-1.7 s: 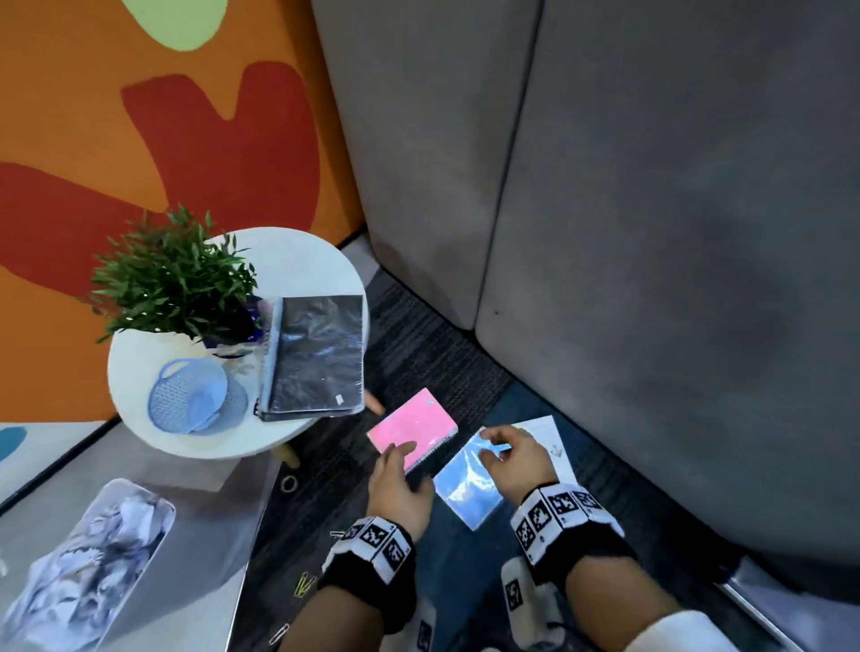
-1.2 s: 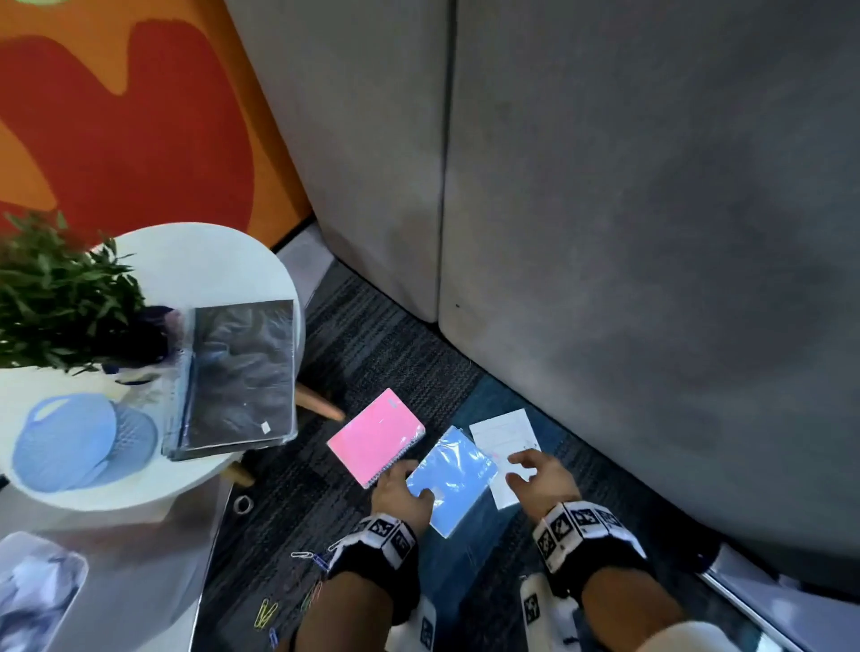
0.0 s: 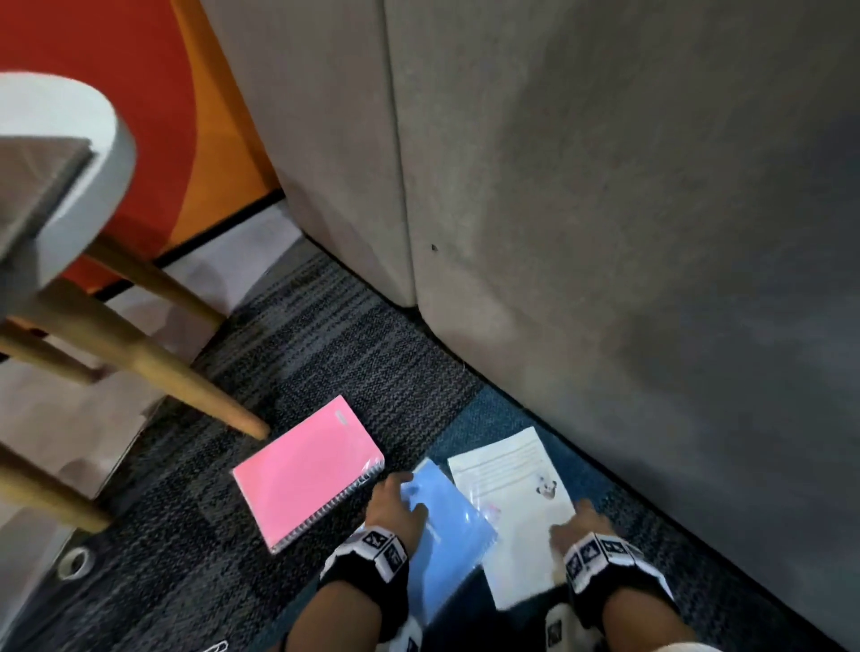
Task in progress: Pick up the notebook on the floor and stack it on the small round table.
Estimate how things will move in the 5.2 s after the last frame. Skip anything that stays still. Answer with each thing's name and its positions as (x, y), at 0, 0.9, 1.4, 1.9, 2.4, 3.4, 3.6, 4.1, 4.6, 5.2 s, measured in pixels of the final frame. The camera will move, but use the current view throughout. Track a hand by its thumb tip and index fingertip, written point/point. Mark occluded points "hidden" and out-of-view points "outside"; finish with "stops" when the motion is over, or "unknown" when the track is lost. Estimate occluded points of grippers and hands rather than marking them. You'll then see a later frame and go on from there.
blue spiral notebook: (443, 538) (414, 575) (405, 566) (413, 560) (391, 497) (264, 289) (236, 247) outside outside outside
white notebook with cartoon prints: (516, 514) (405, 434) (321, 443) (332, 458) (332, 436) (111, 246) (152, 48) hidden hidden hidden
left hand: (421, 507)/(412, 478) (391, 429)/(385, 419) (296, 447)/(282, 441) (304, 462)/(293, 452) (299, 442)/(298, 433) (219, 296)/(225, 291) (170, 227)/(158, 238) outside outside outside
right hand: (561, 528)/(571, 514) (418, 392)/(407, 347) (453, 516)/(476, 474) (455, 558)/(493, 512) (416, 459)/(422, 422) (308, 282)/(408, 171) (314, 257)/(320, 227) (40, 136)/(81, 144) outside outside

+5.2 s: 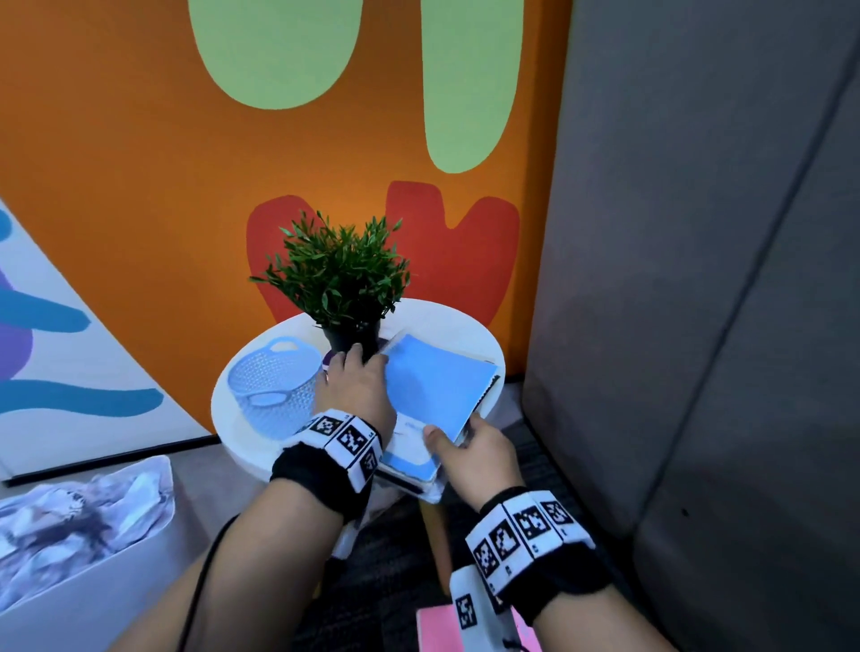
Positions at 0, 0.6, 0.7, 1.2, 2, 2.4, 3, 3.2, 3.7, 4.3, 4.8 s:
pink spiral notebook: (441, 629) (441, 629) (441, 629) (441, 629) (528, 615) (596, 589) (584, 430) (520, 394) (419, 398) (409, 394) (409, 394)
blue spiral notebook: (430, 399) (391, 399) stops
left hand: (374, 393)/(381, 352) (540, 524)/(548, 514) (533, 559)/(540, 550) outside/(498, 649) outside/(505, 622) (531, 554)/(538, 537) (528, 413)/(502, 371) (465, 399)/(446, 339) (346, 391)/(361, 355) (406, 427)/(423, 400) (386, 590)/(411, 546)
right hand: (430, 423)/(443, 418) (554, 531)/(551, 526) (558, 561)/(558, 558) outside outside (589, 625)/(596, 613) (607, 439)/(615, 435) (549, 399)/(561, 401) (448, 410)/(463, 417) (458, 425)/(476, 444) (590, 502)/(629, 531)

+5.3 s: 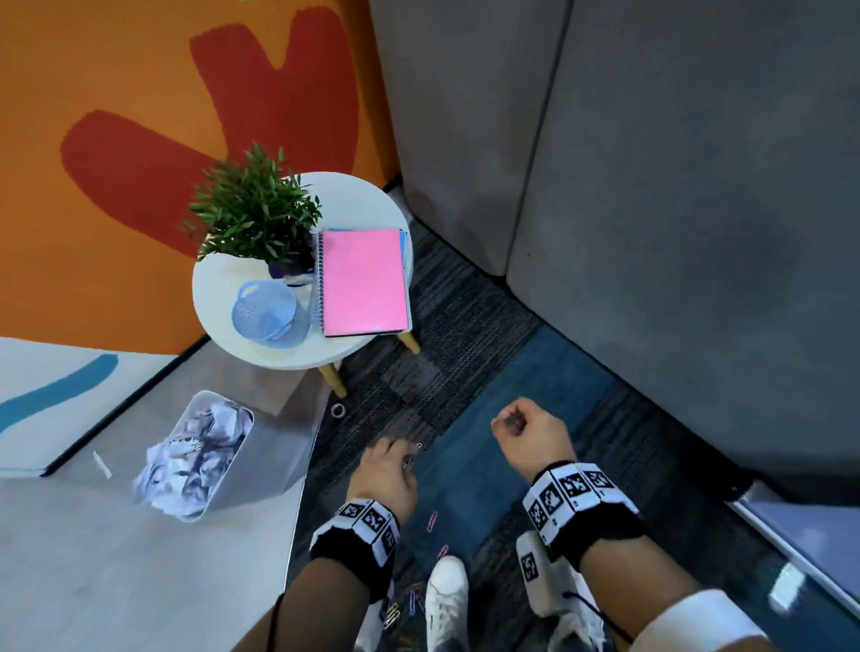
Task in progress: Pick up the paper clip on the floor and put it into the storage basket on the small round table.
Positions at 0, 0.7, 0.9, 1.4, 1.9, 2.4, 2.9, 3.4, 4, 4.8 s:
bunch of blue and red paper clips: hidden hidden hidden (409, 500) (409, 500) (409, 500) (409, 500) (410, 501) (397, 510) (394, 517)
bunch of pink paper clips: hidden (434, 542) (434, 542) (434, 542) (434, 542) (437, 549) (425, 545) (418, 531) (412, 545) (416, 537)
left hand: (407, 467)/(416, 446) (382, 526)/(394, 504) (365, 546)/(378, 519) (354, 537)/(365, 524) (392, 520)/(399, 510) (410, 525)/(417, 517) (404, 518)/(412, 511) (393, 508)/(422, 493) (379, 514)/(410, 503) (391, 512)/(397, 515)
right hand: (498, 416)/(506, 422) (494, 563)/(497, 574) (468, 601)/(468, 603) (429, 594)/(433, 585) (436, 552)/(454, 545) (443, 551)/(449, 542) (437, 544)/(434, 537) (430, 532)/(431, 510) (424, 544)/(423, 535) (426, 534)/(424, 523)

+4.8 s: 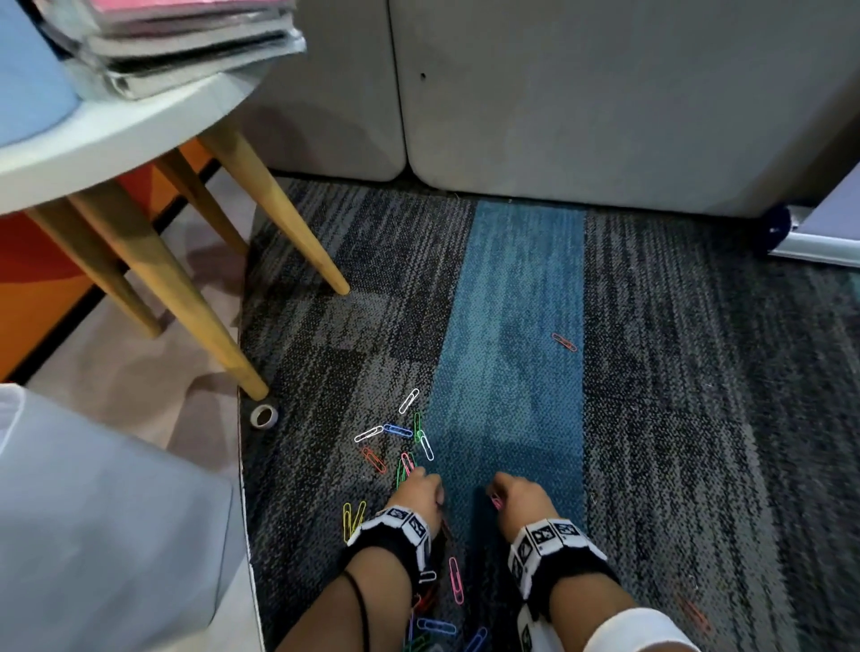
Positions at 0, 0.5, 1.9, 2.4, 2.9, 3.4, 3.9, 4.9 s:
bunch of blue and red paper clips: (441, 500) hidden outside hidden hidden hidden hidden hidden
bunch of pink paper clips: (496, 500) (437, 429) outside hidden hidden hidden hidden hidden
left hand: (429, 506)/(442, 504) (409, 435)/(434, 446) outside outside (84, 4)/outside (378, 328)/(387, 320) (415, 485)/(422, 449) (422, 589)/(423, 522)
right hand: (504, 499)/(489, 490) (451, 429)/(433, 430) outside outside outside (401, 337)/(397, 331) (448, 525)/(437, 498) (476, 543)/(471, 533)

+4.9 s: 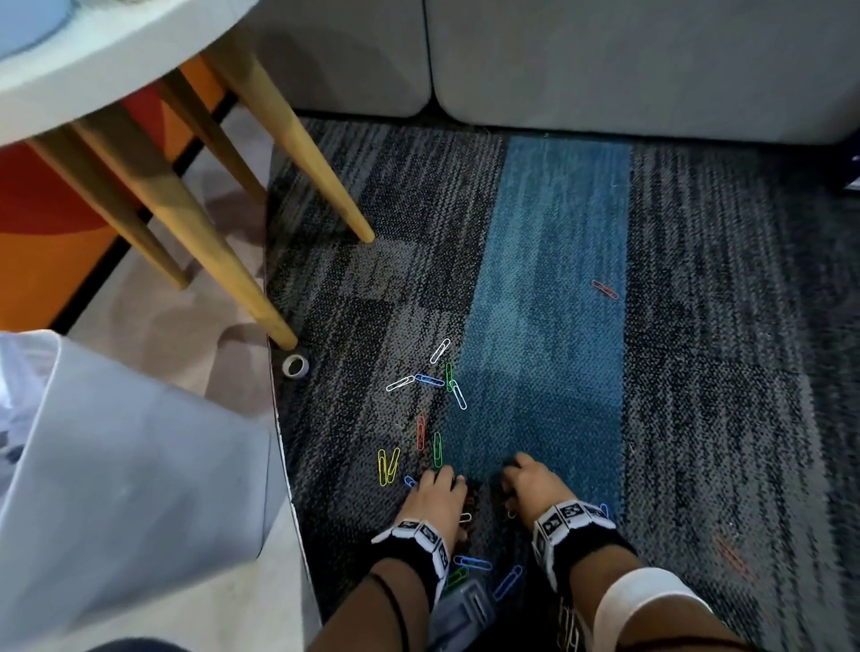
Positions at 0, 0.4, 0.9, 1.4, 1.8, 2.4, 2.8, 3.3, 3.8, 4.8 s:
bunch of red, white and pink paper clips: (465, 516) (463, 497) (460, 471) (457, 446) (406, 314) outside outside hidden hidden hidden
bunch of red and pink paper clips: (508, 505) (513, 496) (514, 481) (499, 440) (470, 330) outside outside hidden hidden hidden
left hand: (459, 529)/(457, 468) (433, 510)/(456, 491) (435, 512)/(455, 483) (449, 445)/(460, 442) (411, 309)/(420, 305) outside outside outside outside (424, 365)/(434, 347)
right hand: (511, 488)/(505, 478) (528, 489)/(516, 485) (526, 480)/(519, 471) (504, 452)/(505, 446) (469, 339)/(478, 326) outside outside outside outside (465, 358)/(462, 352)

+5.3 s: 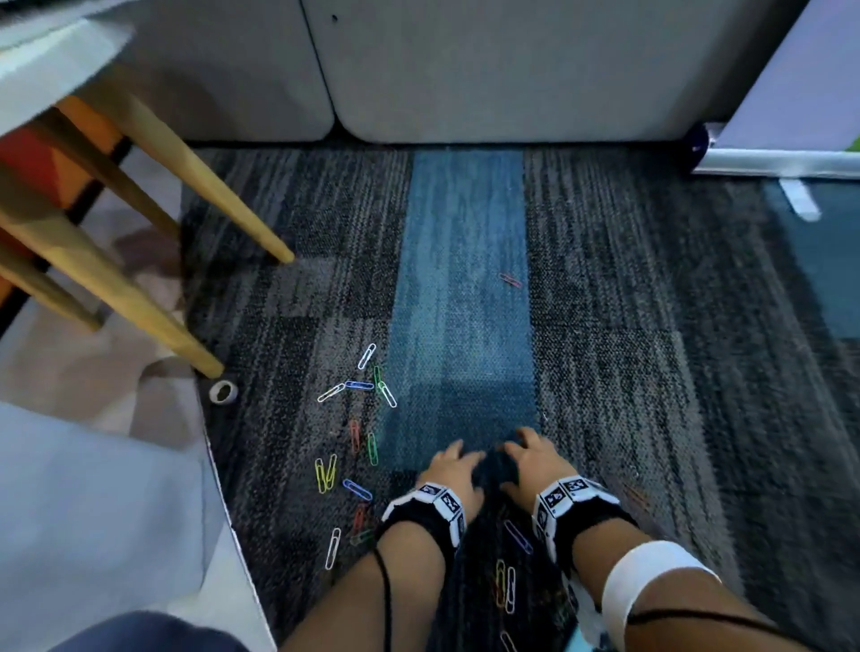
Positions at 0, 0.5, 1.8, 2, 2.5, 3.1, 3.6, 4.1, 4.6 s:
bunch of white and yellow paper clips: (505, 586) (505, 586) hidden hidden (467, 470) (290, 250) outside outside hidden
bunch of blue and pink paper clips: (517, 536) (517, 536) (514, 519) (514, 524) (490, 474) (332, 233) outside outside hidden
left hand: (478, 486)/(482, 450) (525, 589)/(489, 492) (471, 554)/(470, 526) (463, 543)/(469, 516) (468, 480)/(474, 466) (299, 237)/(282, 212) outside outside outside
right hand: (500, 482)/(502, 443) (529, 556)/(514, 476) (521, 502)/(513, 496) (525, 516)/(513, 504) (500, 470)/(496, 475) (355, 252)/(352, 245) outside outside outside

